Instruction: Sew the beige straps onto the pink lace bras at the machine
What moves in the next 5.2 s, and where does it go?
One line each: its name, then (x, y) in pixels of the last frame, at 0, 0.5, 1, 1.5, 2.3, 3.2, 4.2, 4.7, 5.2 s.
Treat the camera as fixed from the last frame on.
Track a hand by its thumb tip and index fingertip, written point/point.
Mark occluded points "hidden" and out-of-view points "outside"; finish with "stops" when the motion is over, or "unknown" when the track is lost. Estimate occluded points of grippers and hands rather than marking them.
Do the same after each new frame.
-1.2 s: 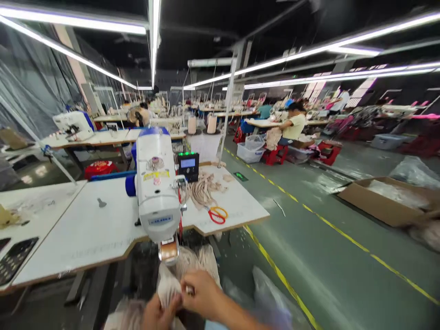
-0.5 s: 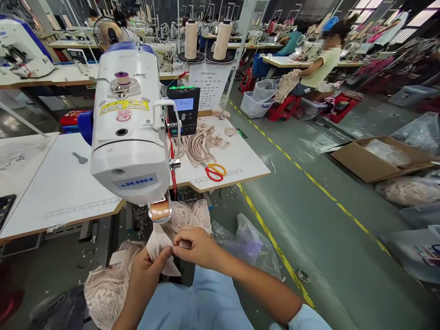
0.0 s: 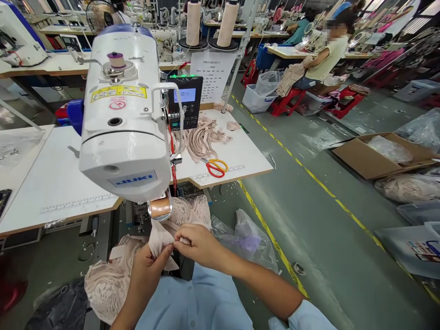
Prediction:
pink lace bra: (163, 242) (163, 238) (166, 237) (163, 235) (156, 222) (161, 218) (166, 219) (175, 216) (177, 215)
left hand: (173, 246)/(172, 248) (172, 244)/(173, 241) (175, 241)/(169, 251) (174, 236)/(169, 240) (157, 233)/(161, 214) (163, 227)/(165, 206) (163, 224)/(161, 204) (167, 220)/(160, 199) (165, 220)/(160, 201)
right hand: (175, 244)/(175, 244) (183, 243)/(181, 238) (179, 245)/(178, 242) (179, 239)/(179, 239) (165, 208)/(173, 207) (168, 203)/(165, 203) unknown

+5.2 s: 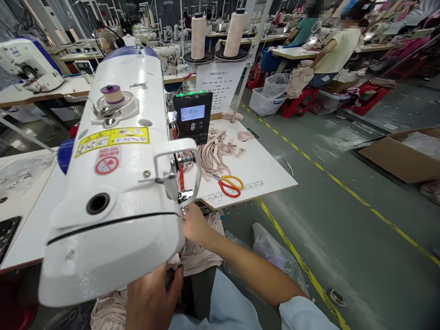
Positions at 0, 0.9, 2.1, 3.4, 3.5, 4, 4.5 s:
pink lace bra: (190, 257) (184, 260) (183, 283) (189, 270) (181, 275) (180, 278) (175, 284)
red and yellow scissors: (228, 184) (228, 184) (228, 184) (234, 215) (235, 264) (205, 299) (209, 312)
left hand: (177, 265)/(169, 240) (175, 269)/(164, 241) (181, 284)/(186, 302) (163, 283)/(171, 277) (167, 282)/(171, 286) (171, 287)/(173, 300) (162, 286)/(165, 299)
right hand: (168, 216)/(163, 213) (172, 214)/(167, 206) (187, 285)/(182, 282) (237, 225)/(231, 213) (237, 269)/(227, 253) (210, 309)/(199, 291) outside/(202, 300)

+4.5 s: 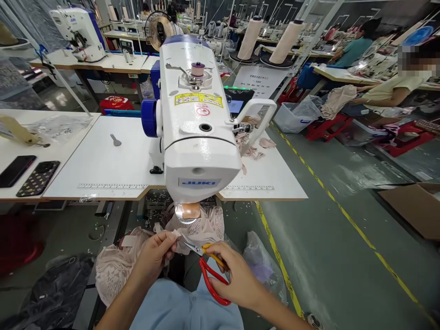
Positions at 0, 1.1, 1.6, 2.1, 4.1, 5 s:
pink lace bra: (187, 237) (190, 236) (197, 234) (188, 247) (192, 219) (189, 220)
red and yellow scissors: (209, 265) (240, 188) (243, 173) stops
left hand: (177, 233)/(176, 246) (179, 234)/(181, 245) (183, 248)/(184, 234) (184, 261)/(181, 227) (187, 230)/(186, 206) (191, 232)/(184, 204)
right hand: (215, 280)/(206, 255) (231, 205)/(230, 192) (217, 216)/(219, 227) (205, 228)/(196, 230) unknown

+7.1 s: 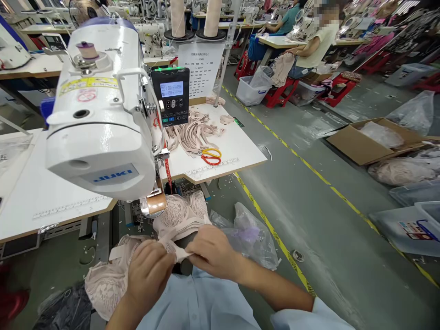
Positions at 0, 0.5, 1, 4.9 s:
pink lace bra: (177, 249) (217, 259) (192, 219) hidden
left hand: (170, 259)/(173, 256) (168, 245)/(167, 232) (157, 242)/(156, 229) (189, 225)/(190, 240)

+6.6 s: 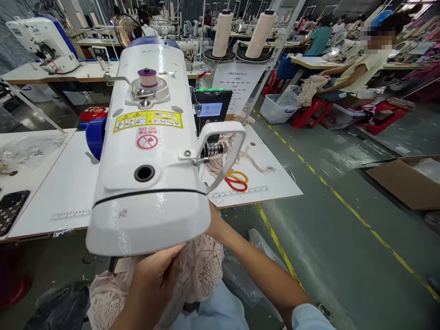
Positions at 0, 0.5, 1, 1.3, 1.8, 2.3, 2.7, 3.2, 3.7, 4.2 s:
pink lace bra: (189, 273) (191, 268) (193, 266) (193, 264) (196, 263) (197, 261) (195, 259) (198, 259) (198, 260) (200, 256)
left hand: (178, 257)/(188, 245) (174, 245)/(180, 237) (173, 245)/(180, 232) (175, 244)/(180, 233) (175, 244)/(178, 234) (175, 246)/(178, 236) (169, 249)/(172, 237) (172, 250)/(174, 240) (179, 255)/(173, 238) (188, 253)/(185, 231)

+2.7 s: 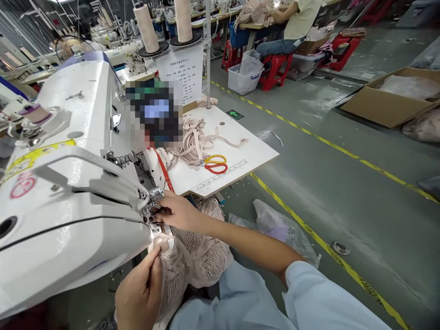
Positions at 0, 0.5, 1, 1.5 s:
left hand: (157, 261)/(160, 248) (161, 261)/(164, 249) (169, 262)/(157, 249) (179, 257)/(167, 238)

